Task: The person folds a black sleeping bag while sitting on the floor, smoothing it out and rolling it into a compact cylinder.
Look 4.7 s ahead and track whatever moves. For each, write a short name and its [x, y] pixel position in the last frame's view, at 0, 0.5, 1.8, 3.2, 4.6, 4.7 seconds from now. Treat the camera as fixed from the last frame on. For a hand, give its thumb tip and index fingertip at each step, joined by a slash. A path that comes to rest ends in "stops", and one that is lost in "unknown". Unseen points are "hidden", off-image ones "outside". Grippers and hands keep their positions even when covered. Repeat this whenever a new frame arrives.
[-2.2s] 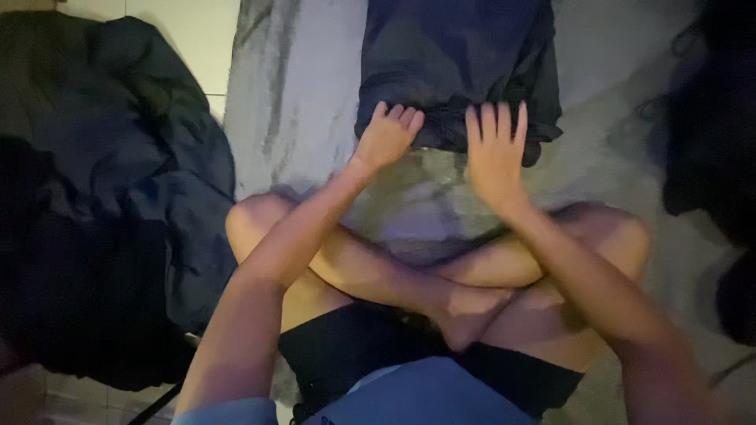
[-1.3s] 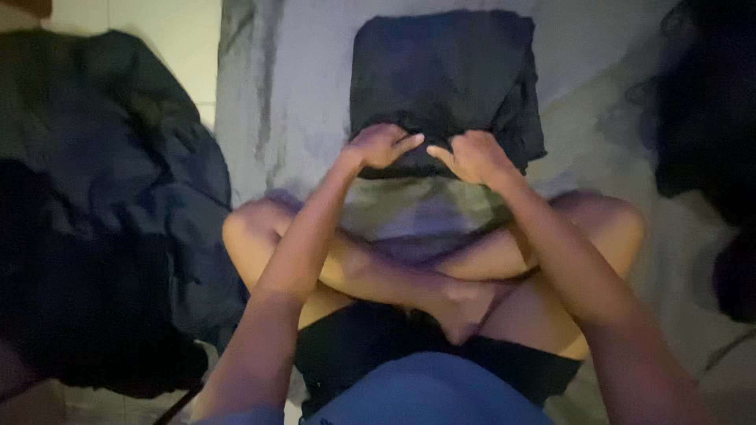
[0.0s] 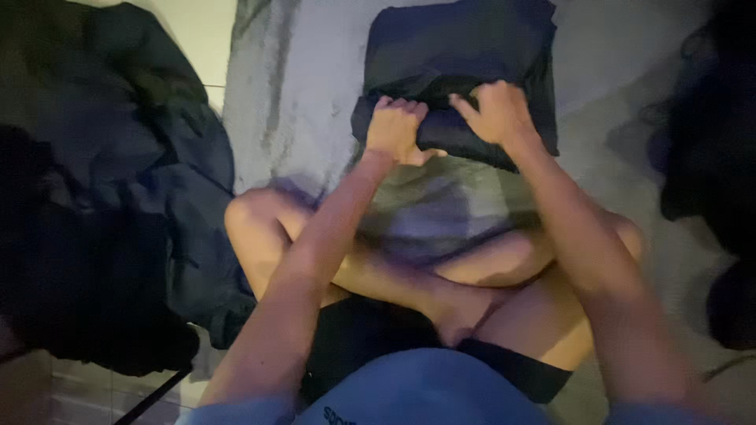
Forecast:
black sleeping bag: [458, 92] [462, 96] [455, 94] [454, 120] [450, 126] [449, 127]
left hand: [436, 154]/[421, 117] [440, 165]/[426, 125] [418, 153]/[406, 123] [404, 177]/[408, 116] [423, 177]/[418, 110] [427, 170]/[424, 104]
right hand: [445, 101]/[470, 113] [455, 167]/[451, 108] [458, 155]/[471, 132] [455, 168]/[467, 138] [451, 154]/[468, 122] [451, 148]/[468, 117]

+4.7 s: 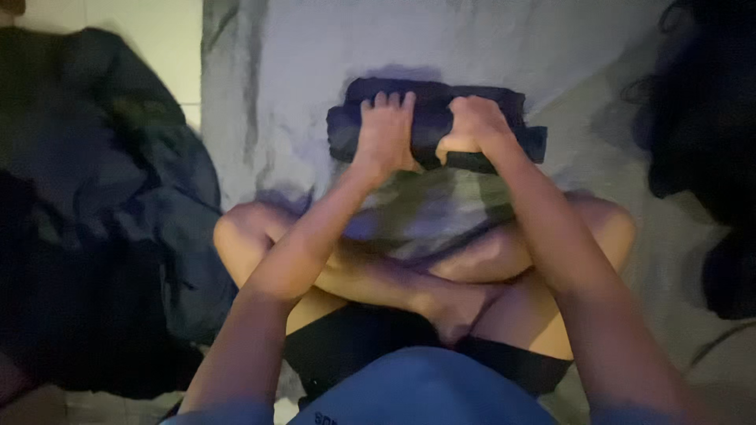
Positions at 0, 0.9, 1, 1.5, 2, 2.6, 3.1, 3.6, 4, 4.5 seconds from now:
black sleeping bag: [435, 128] [441, 112] [441, 111] [436, 132] [443, 122] [448, 127] [439, 130] [445, 115] [451, 118] [458, 120]
black drawstring stuff sack: [701, 171] [701, 171] [701, 171] [701, 171] [701, 171] [692, 160] [424, 19] [400, 44] stops
left hand: [417, 173]/[406, 106] [428, 132]/[422, 69] [427, 134]/[419, 81] [441, 160]/[408, 124] [452, 148]/[393, 133] [454, 151]/[401, 137] [453, 155]/[402, 143] [447, 147]/[405, 134] [448, 159]/[417, 140] [448, 156]/[454, 148]
right hand: [438, 149]/[453, 114] [445, 127]/[457, 75] [447, 122]/[457, 67] [461, 140]/[435, 76] [666, 124]/outside [603, 92]/[621, 97] outside [443, 131]/[470, 119] [423, 129]/[468, 102] [473, 126]/[493, 47]

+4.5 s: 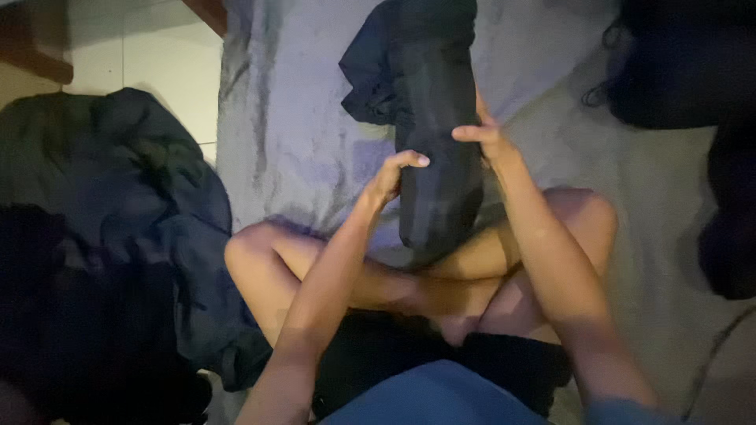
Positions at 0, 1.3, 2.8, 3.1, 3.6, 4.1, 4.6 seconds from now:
black sleeping bag: [438, 130] [477, 124] [438, 163] [440, 152] [426, 164] [431, 164] [433, 162]
black drawstring stuff sack: [372, 68] [357, 88] [355, 66] [382, 59] [410, 73] stops
left hand: [433, 161]/[439, 158] [383, 140]/[361, 135] [387, 111]/[432, 88] [397, 126]/[401, 107] [405, 154]/[400, 135] [414, 211]/[397, 133] [430, 213]/[405, 138]
right hand: [451, 131]/[459, 67] [445, 130]/[444, 68] [393, 151]/[395, 106] [409, 140]/[425, 90] [422, 147]/[445, 112] [432, 123]/[458, 108] [430, 124]/[449, 110]

